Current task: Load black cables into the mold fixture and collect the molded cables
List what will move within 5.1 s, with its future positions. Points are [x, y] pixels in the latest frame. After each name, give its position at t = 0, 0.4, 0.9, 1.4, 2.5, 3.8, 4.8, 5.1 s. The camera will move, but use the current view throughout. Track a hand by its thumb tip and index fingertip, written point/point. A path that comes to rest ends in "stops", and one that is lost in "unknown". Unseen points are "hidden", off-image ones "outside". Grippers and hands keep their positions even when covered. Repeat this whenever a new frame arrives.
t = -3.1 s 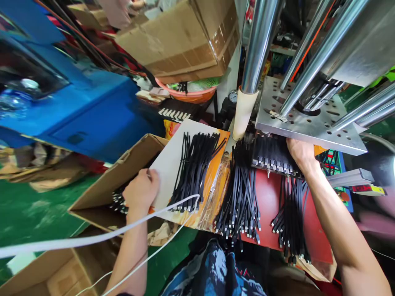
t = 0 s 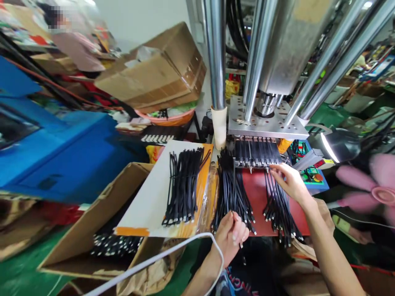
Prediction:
small bunch of black molded cables: [235, 224] [147, 264] [155, 240] [90, 265] [195, 264] [220, 195] [233, 193] [233, 193]
left hand: [232, 214]/[236, 221] [126, 228]/[123, 236] [138, 216]/[138, 221] [92, 250]/[90, 265] [179, 288]/outside [220, 198]/[226, 205] [235, 188]/[244, 190] [236, 193]/[245, 196]
right hand: [271, 173]/[268, 169] [255, 163]/[254, 159] [250, 163]/[252, 157] [245, 159]/[244, 158] [242, 166]/[242, 156] [244, 154]/[242, 157] [250, 240]/[242, 235] [264, 167]/[264, 159]

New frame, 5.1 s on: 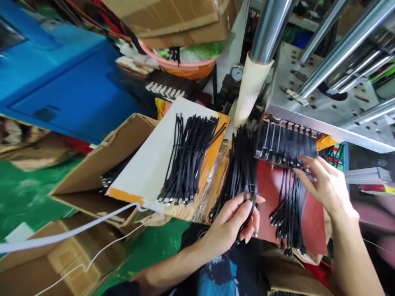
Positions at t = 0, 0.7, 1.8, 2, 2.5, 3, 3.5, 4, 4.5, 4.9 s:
small bunch of black molded cables: [249, 197] [247, 189] [232, 181] [237, 181] [228, 182] [235, 188] [239, 189] [212, 193] [228, 188] [254, 184]
left hand: [255, 201]/[264, 204] [248, 198]/[257, 200] [233, 194]/[242, 191] [237, 197]/[247, 194] [227, 197]/[236, 195] [233, 205]/[244, 205] [235, 208]/[248, 205] [214, 209]/[228, 205] [228, 209]/[237, 205] [260, 199]/[261, 196]
right hand: [295, 170]/[298, 159] [293, 154]/[286, 154] [303, 266]/[298, 250] [297, 254]/[299, 240] [303, 186]/[302, 173] [294, 161]/[292, 154] [298, 179]/[298, 184] [254, 230]/[254, 218] [299, 160]/[298, 157] [309, 161]/[306, 153]

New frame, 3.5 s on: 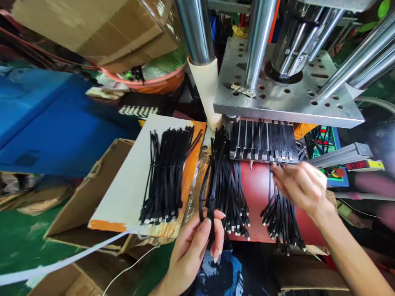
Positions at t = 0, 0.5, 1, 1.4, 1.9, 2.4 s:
small bunch of black molded cables: [209, 200] [171, 212] [195, 201] [228, 190] [246, 191] [244, 205]
left hand: [204, 222]/[219, 215] [174, 230]/[190, 221] [193, 225]/[208, 217] [232, 206]/[240, 200] [251, 197]/[259, 197] [250, 224]/[265, 220]
right hand: [272, 175]/[273, 180] [236, 238]/[237, 224] [276, 153]/[276, 149] [285, 152]/[281, 145] [282, 264]/[270, 248] [292, 227]/[283, 211]

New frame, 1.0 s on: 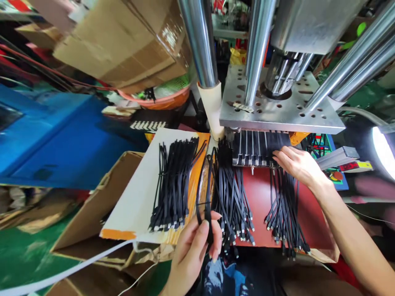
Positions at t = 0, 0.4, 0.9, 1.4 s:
small bunch of black molded cables: [205, 203] [233, 193] [250, 193] [249, 205]
left hand: [204, 224]/[217, 218] [238, 207]/[245, 203] [255, 198]/[262, 199] [255, 221]/[269, 219]
right hand: [276, 158]/[276, 155] [284, 157]/[280, 151] [287, 262]/[275, 242] [295, 226]/[285, 211]

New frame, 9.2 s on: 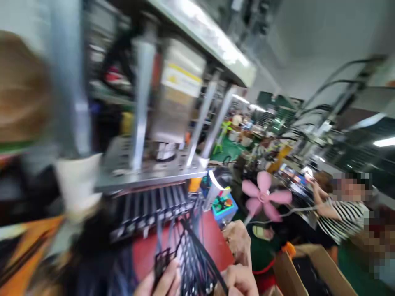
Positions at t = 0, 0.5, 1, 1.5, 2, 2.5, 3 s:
small bunch of black molded cables: hidden hidden [188, 247] [185, 248] [174, 251] [179, 251] [200, 273]
single flat black cable: hidden hidden [245, 243] [226, 237] [210, 228] [212, 232] hidden

